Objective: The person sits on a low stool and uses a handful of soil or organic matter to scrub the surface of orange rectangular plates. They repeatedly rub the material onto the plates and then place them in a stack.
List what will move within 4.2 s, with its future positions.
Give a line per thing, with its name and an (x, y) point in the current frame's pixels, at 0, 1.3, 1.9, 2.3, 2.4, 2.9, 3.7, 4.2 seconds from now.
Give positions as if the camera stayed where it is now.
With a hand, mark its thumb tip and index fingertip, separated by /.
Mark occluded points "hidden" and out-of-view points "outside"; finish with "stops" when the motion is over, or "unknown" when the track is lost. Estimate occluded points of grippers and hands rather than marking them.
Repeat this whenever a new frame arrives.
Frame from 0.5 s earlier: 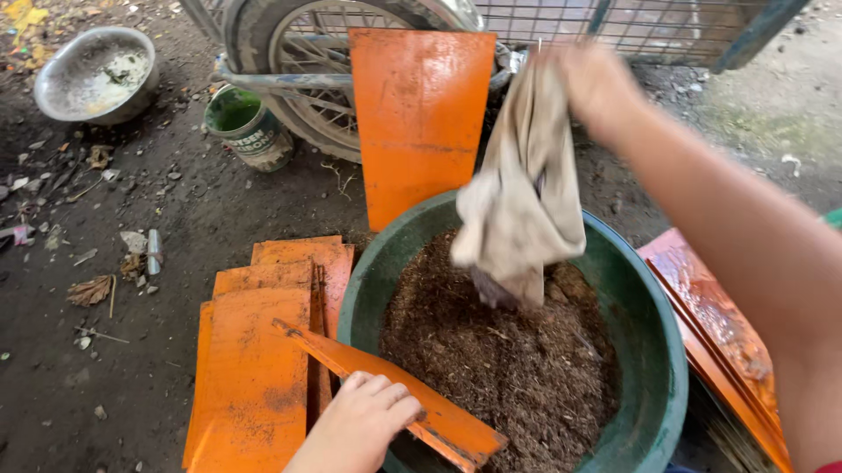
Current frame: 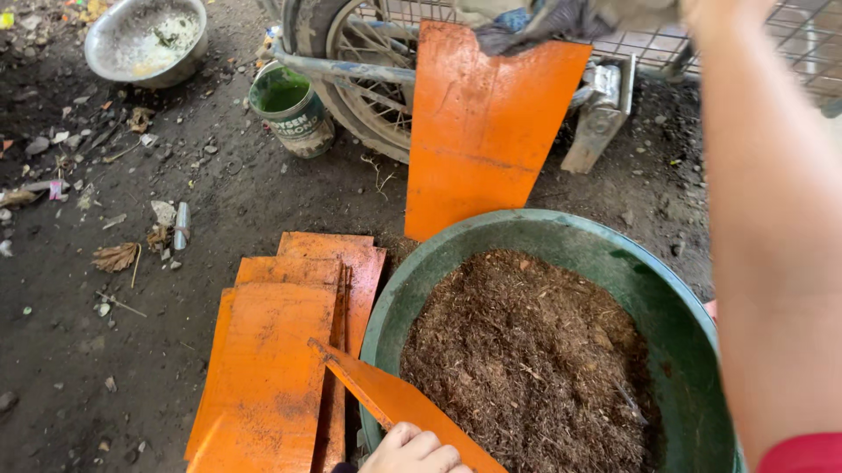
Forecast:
orange plate with an angled corner: (401, 407) outside (446, 463) (428, 454) (425, 457) (430, 446) (428, 430) (448, 417)
handful of brown soil: hidden outside (482, 447) (490, 450) (437, 427) (502, 437) outside hidden
left hand: (454, 469)/outside outside outside/(385, 466) outside/(359, 464) outside (351, 455)/(360, 446) (327, 410)/(347, 399) (324, 399)/(343, 372)
right hand: (662, 6)/(678, 3) outside (483, 452)/(486, 434) (468, 443)/(470, 428) (444, 430)/(449, 409) (500, 432)/(497, 417) outside outside/(562, 458)

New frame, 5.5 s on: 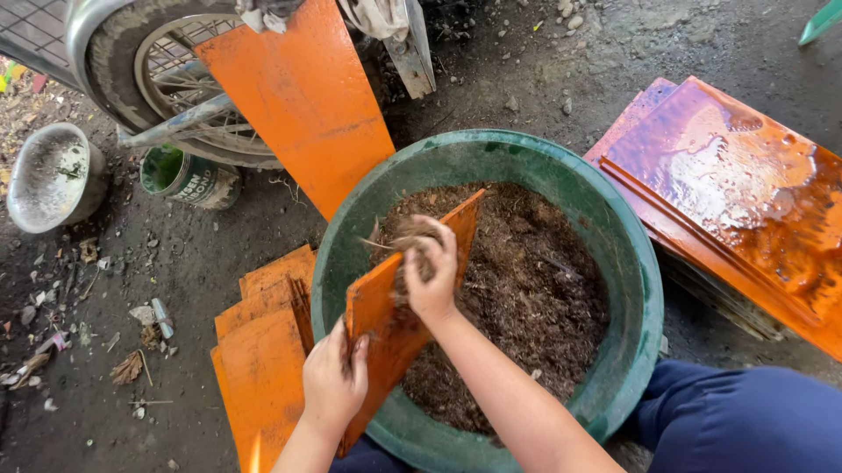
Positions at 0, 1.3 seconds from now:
handful of brown soil: (412, 244) (508, 205)
left hand: (364, 341)/(346, 314) (347, 382)/(329, 363)
right hand: (410, 245)/(406, 237) (513, 194)/(514, 205)

